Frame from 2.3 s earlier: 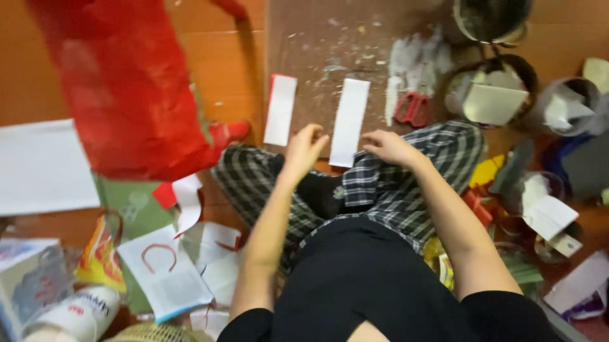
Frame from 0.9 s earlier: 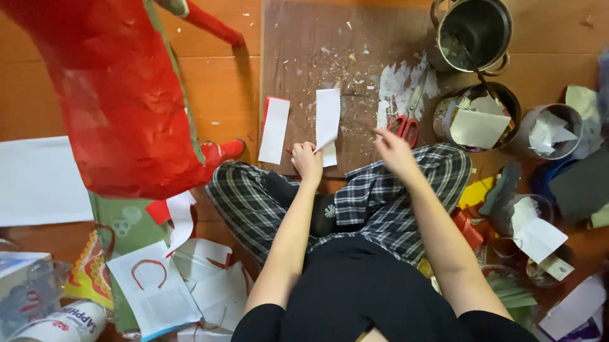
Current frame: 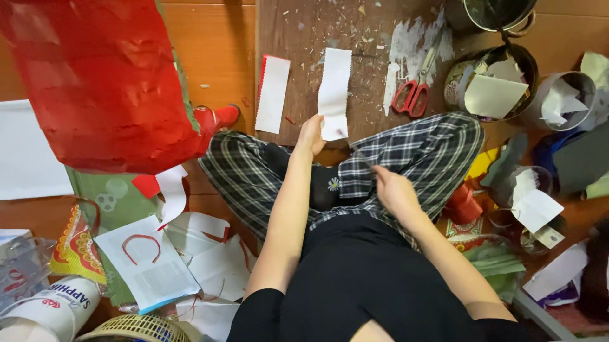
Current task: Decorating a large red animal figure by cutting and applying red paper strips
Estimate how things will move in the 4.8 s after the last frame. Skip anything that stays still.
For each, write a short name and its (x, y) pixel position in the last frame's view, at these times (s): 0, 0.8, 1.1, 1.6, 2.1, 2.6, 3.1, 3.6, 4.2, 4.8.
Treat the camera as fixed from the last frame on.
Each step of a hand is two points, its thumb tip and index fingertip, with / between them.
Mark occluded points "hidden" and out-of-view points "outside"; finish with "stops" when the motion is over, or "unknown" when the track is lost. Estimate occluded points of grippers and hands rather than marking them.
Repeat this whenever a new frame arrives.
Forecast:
large red paper horse figure: (105, 81) (105, 81) (105, 81) (105, 81) (105, 81) (105, 81) (105, 81) (105, 81) (136, 23) (145, 6)
short red and white paper strip: (334, 93) (333, 104) (329, 98) (338, 90) (345, 83) hidden hidden hidden hidden hidden
thin glue brush: (364, 159) (348, 86) (367, 83) (438, 77) (574, 123) stops
left hand: (323, 112)/(325, 114) (324, 130)/(315, 124) (314, 145)/(326, 132) (324, 128)/(323, 126) (336, 92)/(336, 89) unknown
right hand: (375, 179)/(369, 169) (353, 112)/(345, 101) (365, 111)/(359, 98) (422, 53)/(420, 46) (360, 83)/(364, 43) outside unknown

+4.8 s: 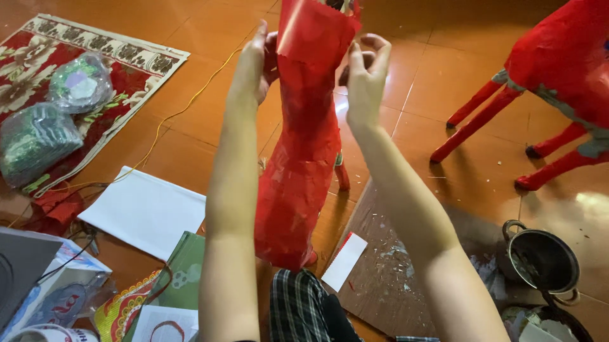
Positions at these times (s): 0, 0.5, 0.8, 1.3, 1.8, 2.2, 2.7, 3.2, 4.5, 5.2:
large red paper horse figure: (306, 147) (307, 147) (293, 155) (305, 138) (471, 120) (442, 170) (448, 195) (455, 202) (463, 215) (441, 228)
left hand: (266, 24)/(293, 35) (250, 43)/(286, 64) (198, 177)/(202, 173) (294, 255)/(307, 248) (393, 234)/(398, 219) (386, 241)/(381, 219) (389, 243)/(385, 220) (383, 238)/(382, 213) (325, 246)/(323, 233) (383, 230)/(386, 216)
right hand: (354, 49)/(360, 39) (366, 46)/(361, 41) (341, 143)/(342, 122) (344, 169)/(340, 154) (414, 189)/(438, 184) (453, 254)/(467, 243) (439, 258)/(447, 257) (442, 256)/(451, 258) (390, 254)/(392, 254) (401, 223)/(388, 188)

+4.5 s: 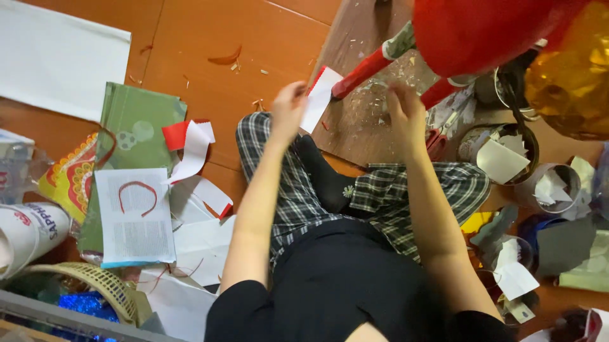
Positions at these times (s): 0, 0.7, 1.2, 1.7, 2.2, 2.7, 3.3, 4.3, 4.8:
large red paper horse figure: (495, 33) (461, 53) (463, 56) (493, 7) stops
long red and white paper strip: (193, 146) (193, 146) (193, 146) (193, 146) (193, 146) (173, 169) (302, 120) (351, 183) (365, 154)
left hand: (309, 97)/(305, 81) (378, 67)/(384, 48) (378, 63)/(385, 42) (252, 110)/(238, 91) (143, 221)/(150, 221) (153, 211)/(150, 206) (295, 151)/(284, 137) (337, 159)/(350, 161) (364, 161)/(393, 158)
right hand: (389, 97)/(391, 97) (407, 56)/(397, 1) unknown

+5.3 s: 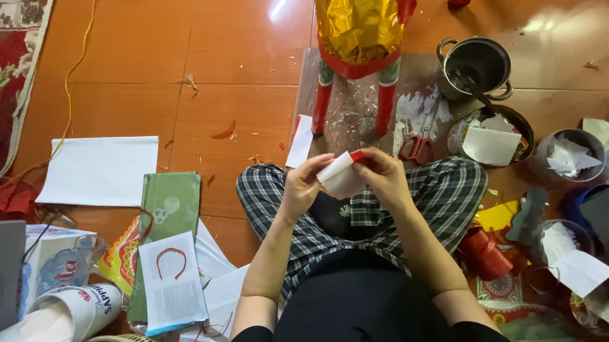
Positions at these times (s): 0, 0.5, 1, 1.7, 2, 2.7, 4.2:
long red and white paper strip: (342, 175) (348, 171) (347, 165) (338, 154) (314, 159) (299, 153) (317, 167)
red-handled scissors: (421, 141) (421, 141) (421, 141) (421, 141) (421, 141) (414, 130) (376, 222)
left hand: (316, 183)/(330, 155) (328, 182)/(337, 157) (341, 167)/(341, 159) (335, 158)/(309, 123) (293, 129)/(306, 123) (267, 128)/(272, 111) (323, 169)/(318, 161)
right hand: (353, 170)/(354, 160) (353, 164)/(355, 160) (348, 164)/(354, 159) (342, 161)/(345, 150) (322, 178)/(325, 161) (397, 135)/(417, 125) (385, 245)/(364, 232)

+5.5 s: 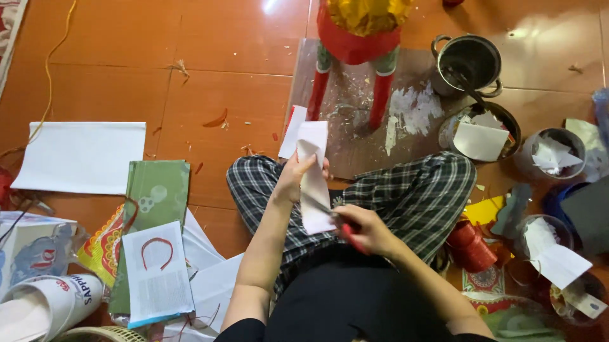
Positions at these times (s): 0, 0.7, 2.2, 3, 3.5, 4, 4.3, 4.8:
large red paper horse figure: (360, 33) (360, 33) (360, 33) outside outside outside outside (330, 31)
long red and white paper strip: (313, 178) (324, 173) (363, 129) stops
thin glue brush: (466, 85) (466, 85) (460, 76) (405, 57) (412, 54) outside (389, 2) (458, 53)
red-handled scissors: (339, 220) (381, 203) (390, 138) stops
left hand: (318, 156)/(315, 146) (324, 175)/(327, 178) (317, 112)/(319, 105) (354, 54)/(344, 22) (352, 50)/(342, 23) (350, 47)/(342, 26) (350, 43)/(344, 25) (307, 76)/(290, 55)
right hand: (334, 232)/(330, 214) (426, 231)/(365, 208) (455, 91)/(462, 86) (406, 100)/(408, 86) (412, 96)/(405, 87) (388, 30)/outside (384, 37)/outside (424, 76)/(428, 59)

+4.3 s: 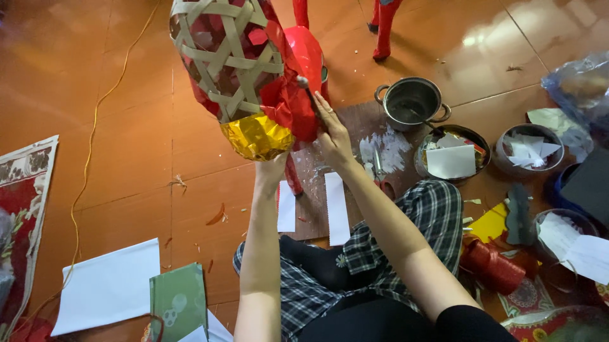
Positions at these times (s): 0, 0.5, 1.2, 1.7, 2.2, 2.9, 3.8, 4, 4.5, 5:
large red paper horse figure: (266, 90) (223, 160) stops
long red and white paper strip: (337, 209) (337, 209) (331, 225) (324, 216) (296, 224) stops
cut red and white paper piece: hidden hidden hidden hidden (325, 213) (317, 214) (322, 206) (320, 210) (316, 220) (295, 226)
thin glue brush: (313, 105) (393, 116) (392, 165) (393, 163) (333, 224) (319, 220) (322, 201) (311, 200) (358, 200) hidden
left hand: (295, 142)/(286, 129) (271, 176)/(252, 162) (326, 242)/(321, 245) (323, 224)/(318, 226) (319, 227)/(314, 227) (322, 234)/(321, 231) (321, 220)/(321, 221) (318, 221)/(321, 222) (312, 242)/(317, 229) (297, 229)/(294, 222)
right hand: (319, 131)/(311, 96) (375, 141)/(372, 125) (394, 161)/(395, 149) (399, 188)/(393, 176) (352, 245)/(348, 232) (338, 242)/(331, 226) (339, 218)/(333, 207) (327, 215)/(319, 205) (365, 239)/(361, 218) (370, 155)/(369, 141)

